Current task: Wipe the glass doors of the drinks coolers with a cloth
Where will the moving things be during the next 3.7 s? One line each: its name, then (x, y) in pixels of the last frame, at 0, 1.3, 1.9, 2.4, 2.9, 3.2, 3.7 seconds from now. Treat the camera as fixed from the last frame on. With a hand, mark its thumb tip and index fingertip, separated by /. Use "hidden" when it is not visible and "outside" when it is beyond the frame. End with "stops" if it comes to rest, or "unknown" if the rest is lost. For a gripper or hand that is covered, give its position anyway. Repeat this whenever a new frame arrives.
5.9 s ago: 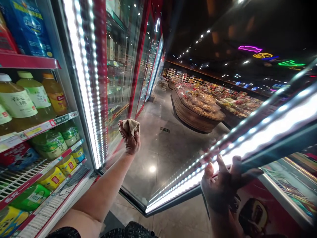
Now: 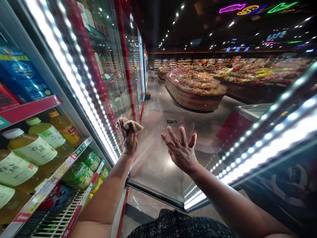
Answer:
beige cleaning cloth: hidden hidden (154, 133) (139, 133) (171, 135) (193, 136) (185, 135)
right hand: (171, 145)/(161, 134) (174, 144)/(172, 132) (167, 147)/(171, 134) (146, 141)/(137, 137) (167, 140)/(163, 131) (181, 141)/(176, 132) (182, 145)/(175, 134)

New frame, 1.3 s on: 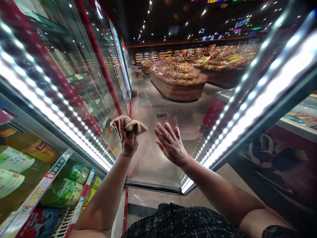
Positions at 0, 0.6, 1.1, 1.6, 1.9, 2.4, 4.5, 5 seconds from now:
beige cleaning cloth: hidden (138, 133) (122, 136) (153, 132) (175, 130) (168, 130) (192, 125) (187, 116)
right hand: (159, 140)/(154, 129) (152, 144)/(152, 132) (130, 143)/(120, 140) (151, 138)/(145, 130) (165, 137)/(157, 129) (167, 140)/(158, 130) (189, 123)/(190, 113) (178, 122)/(175, 115)

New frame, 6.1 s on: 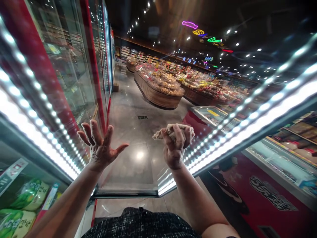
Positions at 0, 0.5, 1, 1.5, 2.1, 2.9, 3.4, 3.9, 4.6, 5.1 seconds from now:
beige cleaning cloth: (173, 134) (160, 126) (142, 132) (131, 132) (105, 124) (66, 114) (47, 115) (47, 90) (102, 111) (140, 115)
left hand: (126, 143)/(111, 123) (119, 141)/(111, 124) (114, 141)/(105, 129) (116, 140)/(74, 122) (112, 142)/(73, 127) (108, 139)/(65, 133) unknown
right hand: (165, 139)/(158, 131) (152, 138)/(142, 129) (139, 140)/(126, 136) (124, 142)/(114, 136) (101, 137)/(89, 132) (60, 133)/(54, 122) (37, 130)/(33, 125) (41, 117)/(27, 108) (100, 126)/(83, 120) (134, 130)/(122, 123)

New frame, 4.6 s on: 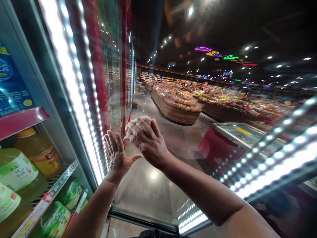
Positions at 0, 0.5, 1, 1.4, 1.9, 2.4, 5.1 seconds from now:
beige cleaning cloth: (138, 128) (167, 132) (185, 135) (189, 137) (191, 145) (220, 139) (252, 135)
right hand: (136, 139)/(126, 135) (162, 144)/(153, 138) (176, 146)/(169, 138) (181, 147)/(173, 140) (187, 149)/(179, 143) (204, 147)/(201, 139) (241, 142)/(251, 130)

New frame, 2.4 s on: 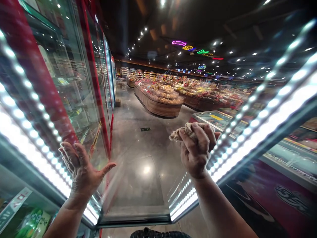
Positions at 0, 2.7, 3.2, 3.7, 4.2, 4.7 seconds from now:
beige cleaning cloth: (191, 133) (217, 125) (238, 114) (195, 129) (197, 113) (166, 121)
right hand: (178, 143)/(173, 136) (209, 133)/(215, 121) (215, 127)/(226, 110) (193, 131)/(192, 118) (182, 129)/(179, 116) (161, 132)/(150, 121)

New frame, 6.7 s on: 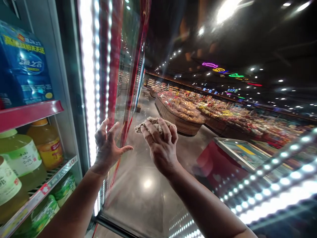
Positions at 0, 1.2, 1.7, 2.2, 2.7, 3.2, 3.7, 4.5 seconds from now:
beige cleaning cloth: (155, 127) (132, 112) (117, 112) (108, 105) (116, 82) (125, 99) (148, 112) (198, 120)
left hand: (133, 146)/(118, 123) (130, 145)/(112, 120) (126, 140)/(95, 120) (130, 144)/(95, 118) (130, 145)/(107, 113) (130, 146)/(109, 110) (133, 142)/(111, 109) (131, 142)/(118, 109)
right hand: (152, 135)/(142, 124) (127, 127)/(114, 116) (108, 123)/(103, 116) (96, 114)/(97, 112) (106, 97)/(96, 86) (118, 110)/(107, 101) (141, 125)/(130, 114) (181, 135)/(174, 119)

